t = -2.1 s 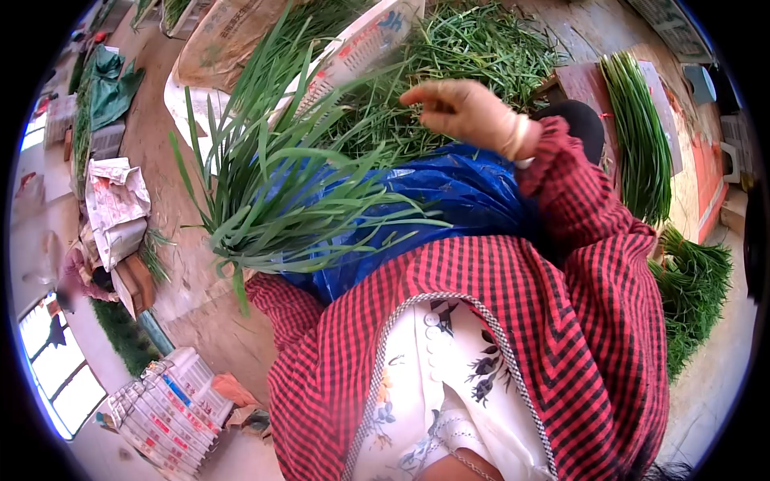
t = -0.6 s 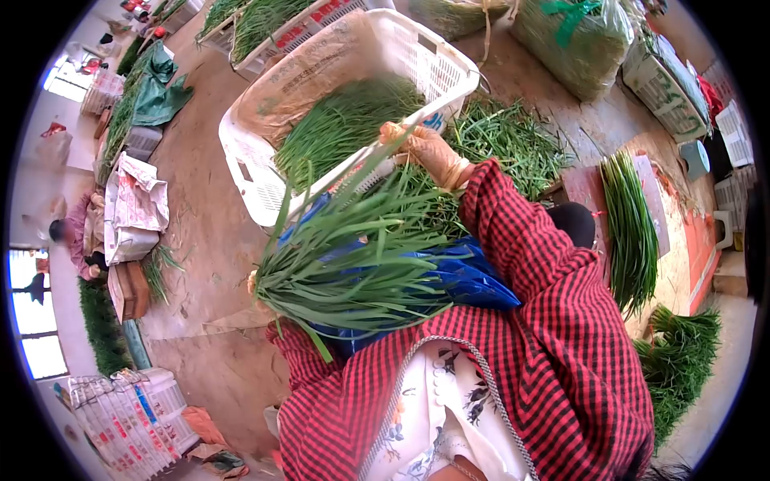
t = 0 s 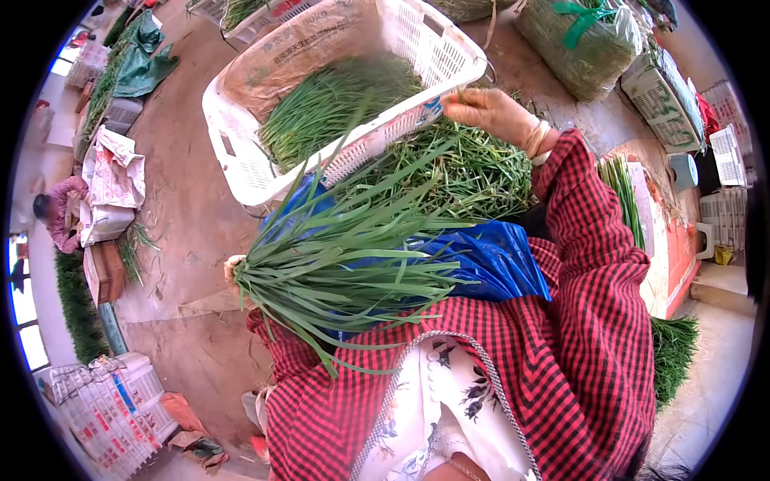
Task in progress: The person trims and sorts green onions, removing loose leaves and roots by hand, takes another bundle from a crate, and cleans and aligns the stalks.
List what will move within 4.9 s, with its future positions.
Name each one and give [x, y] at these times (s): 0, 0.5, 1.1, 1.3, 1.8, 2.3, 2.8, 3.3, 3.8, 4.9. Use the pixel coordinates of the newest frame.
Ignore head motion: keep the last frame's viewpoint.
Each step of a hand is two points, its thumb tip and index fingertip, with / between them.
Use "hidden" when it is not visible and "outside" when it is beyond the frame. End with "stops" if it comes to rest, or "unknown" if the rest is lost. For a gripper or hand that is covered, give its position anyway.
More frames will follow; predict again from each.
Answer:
bunch of green onions: [327, 259] [327, 259] [324, 256] [319, 252] [391, 149] [459, 190] [437, 195] [470, 158] [507, 185] [467, 191]
left hand: [225, 267]/[232, 264] [225, 266]/[234, 263] [223, 262]/[233, 255] [199, 262]/[212, 256] [336, 54]/[331, 31] [382, 46]/[404, 42] [421, 76]/[432, 80] [464, 47]/[452, 34] [514, 127]/[509, 103] [424, 65]/[438, 44]
right hand: [450, 113]/[445, 106] [441, 92]/[432, 89] [457, 168]/[447, 159] [487, 146]/[484, 104] [346, 169]/[369, 51] [448, 175]/[467, 100] [496, 125]/[491, 115] [426, 161]/[448, 87] [512, 180]/[467, 158] [473, 147]/[471, 128]

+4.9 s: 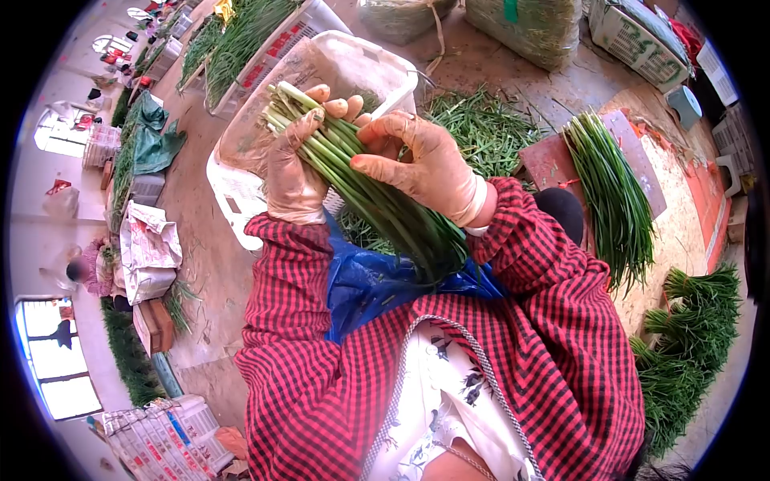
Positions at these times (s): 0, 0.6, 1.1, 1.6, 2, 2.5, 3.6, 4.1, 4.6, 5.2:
bunch of green onions: [375, 192] [371, 197] [367, 198] [337, 177] [358, 189] [369, 186] [521, 132] [504, 134] stops
left hand: [310, 118]/[320, 96] [322, 124]/[340, 110] [324, 128]/[339, 110] [254, 125]/[267, 111] [297, 122]/[311, 105] [309, 121]/[320, 104] [373, 171]/[378, 168] [404, 191]/[406, 184] [418, 192]/[428, 210] [395, 193]/[398, 184]
right hand: [366, 159]/[365, 145] [381, 143]/[381, 132] [366, 154]/[359, 139] [421, 136]/[412, 125] [352, 150]/[345, 137] [381, 147]/[372, 134] [617, 112]/[609, 104] [602, 119]/[588, 108] [588, 115]/[579, 111] [569, 128]/[579, 112]

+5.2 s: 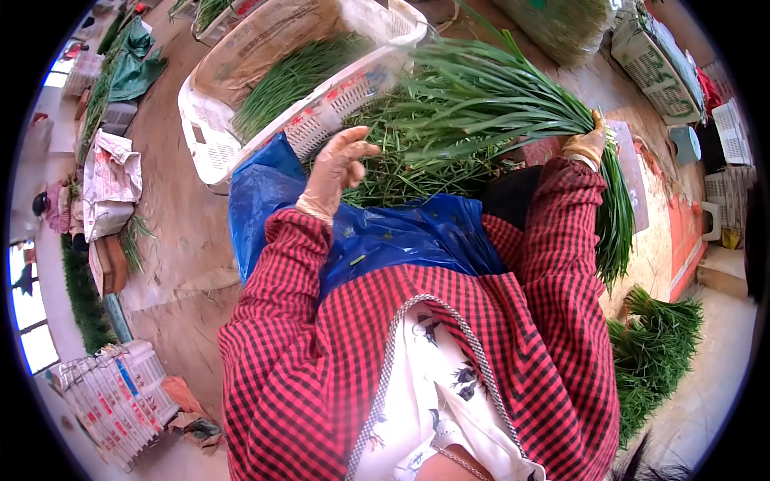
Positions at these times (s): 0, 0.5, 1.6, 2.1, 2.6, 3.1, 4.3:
bunch of green onions: [496, 102] [493, 106] [482, 114] [478, 117] stops
left hand: [360, 142]/[367, 133] [405, 136]/[409, 137] [392, 137]/[405, 142] [401, 155]/[400, 141] [382, 111]/[382, 110] [416, 139]/[412, 125] [405, 145]/[395, 139]
right hand: [572, 121]/[588, 108] [581, 106]/[578, 99] [572, 95]/[566, 97] [557, 101]/[562, 93] [569, 93]/[558, 90] [558, 98]/[557, 88] [547, 100]/[553, 91]

